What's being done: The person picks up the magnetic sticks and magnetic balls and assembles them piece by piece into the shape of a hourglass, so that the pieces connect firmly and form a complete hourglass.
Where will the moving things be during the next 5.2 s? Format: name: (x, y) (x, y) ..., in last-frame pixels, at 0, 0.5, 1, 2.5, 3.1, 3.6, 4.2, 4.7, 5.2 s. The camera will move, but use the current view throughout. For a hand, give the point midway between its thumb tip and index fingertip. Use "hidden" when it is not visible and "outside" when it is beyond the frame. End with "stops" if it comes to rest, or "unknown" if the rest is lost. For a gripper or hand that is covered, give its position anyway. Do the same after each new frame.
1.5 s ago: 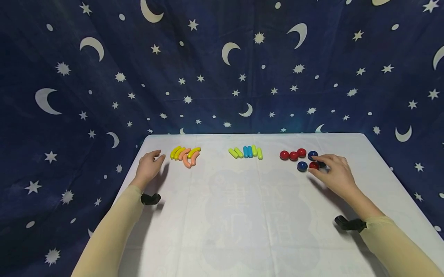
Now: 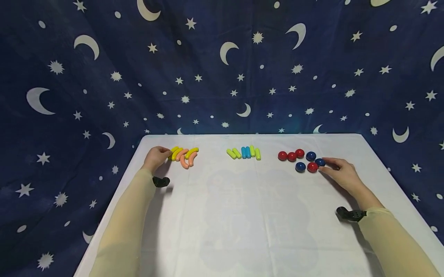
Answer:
curved yellow magnetic stick: (173, 151) (173, 151) (171, 152) (162, 159) (165, 161) (183, 161) (207, 168) (222, 171) (229, 176)
dark blue magnetic ball: (320, 162) (321, 162) (320, 163) (321, 163) (324, 165) (322, 160) (278, 167) (253, 172) (244, 174)
left hand: (170, 153) (170, 154) (168, 155) (159, 164) (162, 166) (181, 164) (206, 171) (222, 173) (228, 179)
right hand: (325, 163) (325, 163) (325, 162) (326, 164) (328, 166) (326, 161) (281, 167) (256, 173) (245, 175)

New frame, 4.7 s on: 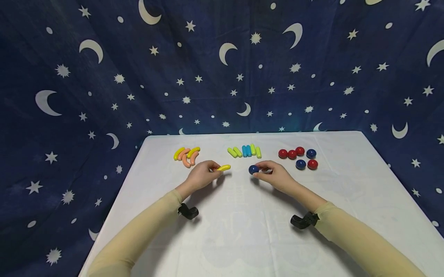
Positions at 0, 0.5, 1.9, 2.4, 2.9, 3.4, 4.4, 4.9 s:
curved yellow magnetic stick: (223, 168) (229, 173) (229, 185) stops
dark blue magnetic ball: (253, 169) (244, 172) (239, 177) stops
left hand: (223, 172) (229, 177) (230, 189) (231, 187) stops
right hand: (256, 171) (246, 173) (242, 177) stops

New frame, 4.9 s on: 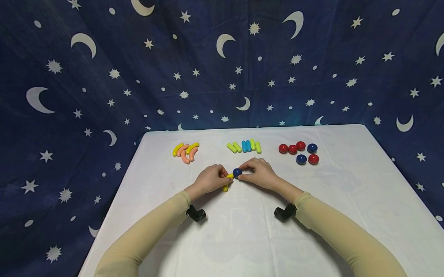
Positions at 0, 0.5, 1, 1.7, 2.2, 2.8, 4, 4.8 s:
curved yellow magnetic stick: (226, 182) (224, 182) (222, 183) (207, 189) (201, 192) (201, 191) (219, 186) (226, 199)
dark blue magnetic ball: (237, 173) (237, 173) (232, 174) (219, 182) (214, 185) (214, 184) (230, 176) (225, 184)
curved pink magnetic stick: (192, 153) (192, 153) (192, 153) (192, 153) (191, 154) (198, 159) (243, 175) (234, 174)
right hand: (240, 174) (240, 174) (237, 160) (206, 152) (195, 153) (201, 160) (246, 178) (236, 174)

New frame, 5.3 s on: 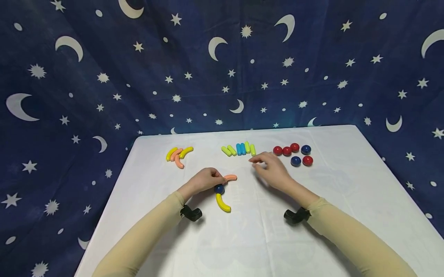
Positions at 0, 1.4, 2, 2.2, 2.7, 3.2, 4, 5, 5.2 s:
curved yellow magnetic stick: (221, 204) (221, 204) (220, 204) (220, 204) (221, 206) (221, 207) (223, 208) (229, 214) (228, 216)
dark blue magnetic ball: (219, 189) (219, 189) (219, 188) (219, 188) (219, 191) (220, 192) (220, 193) (219, 202) (217, 203)
curved pink magnetic stick: (228, 178) (228, 178) (228, 178) (228, 178) (228, 178) (227, 179) (227, 180) (220, 188) (218, 188)
red magnetic ball: (307, 161) (278, 166) (243, 179) (242, 178) (242, 179) (241, 179) (240, 179) (231, 180) (230, 181)
right hand: (255, 163) (281, 168) (245, 181) (244, 181) (243, 181) (243, 181) (242, 181) (233, 167) (223, 158)

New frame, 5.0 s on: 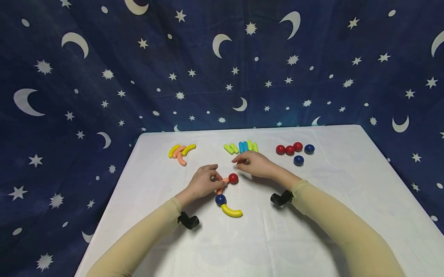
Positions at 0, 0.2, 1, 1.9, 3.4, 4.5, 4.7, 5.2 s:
curved yellow magnetic stick: (231, 212) (230, 214) (216, 223) (221, 214) (231, 206) (241, 212) (240, 213) (239, 217)
dark blue magnetic ball: (221, 200) (219, 201) (207, 208) (213, 199) (221, 194) (228, 203) (227, 204) (224, 209)
curved pink magnetic stick: (222, 185) (220, 186) (210, 193) (217, 186) (223, 180) (224, 189) (223, 190) (219, 195)
red magnetic ball: (233, 178) (232, 179) (222, 186) (230, 180) (233, 174) (233, 178) (232, 179) (226, 184)
curved yellow magnetic stick: (189, 148) (189, 148) (189, 149) (223, 154) (246, 171) (244, 171) (243, 171) (236, 173)
left hand: (224, 184) (223, 186) (213, 193) (221, 185) (225, 180) (229, 180) (230, 176) (234, 177)
right hand: (235, 165) (226, 156) (192, 147) (230, 156) (254, 176) (250, 173) (249, 173) (245, 171)

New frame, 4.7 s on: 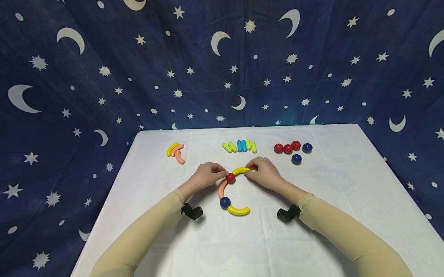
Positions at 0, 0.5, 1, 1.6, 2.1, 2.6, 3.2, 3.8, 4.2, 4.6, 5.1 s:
curved yellow magnetic stick: (238, 212) (237, 216) (237, 216) (237, 216) (237, 216) (237, 216) (250, 205) (261, 186) (258, 184) (255, 181) (252, 178)
dark blue magnetic ball: (225, 202) (222, 208) (222, 208) (222, 208) (222, 208) (222, 208) (238, 210) (261, 200) (262, 198) (261, 194) (259, 189)
curved pink magnetic stick: (221, 189) (217, 194) (217, 194) (217, 194) (217, 194) (217, 194) (223, 204) (247, 208) (249, 207) (249, 205) (249, 201)
red magnetic ball: (230, 178) (224, 183) (224, 183) (224, 183) (224, 183) (224, 183) (221, 188) (234, 200) stops
curved yellow magnetic stick: (241, 170) (234, 172) (235, 173) (235, 174) (234, 173) (234, 173) (229, 176) (230, 186) stops
dark blue magnetic ball: (296, 159) (296, 159) (296, 159) (263, 172) (248, 176) (247, 177) (241, 175) (238, 175) (240, 175) (242, 176) (239, 173)
left hand: (228, 175) (233, 175) (233, 177) (233, 177) (232, 176) (232, 176) (226, 182) (233, 181) (240, 177) (243, 178) (240, 177)
right hand: (247, 172) (243, 169) (300, 156) (264, 172) (248, 177) (244, 211) (253, 201) (264, 187) (261, 186) (257, 183) (254, 178)

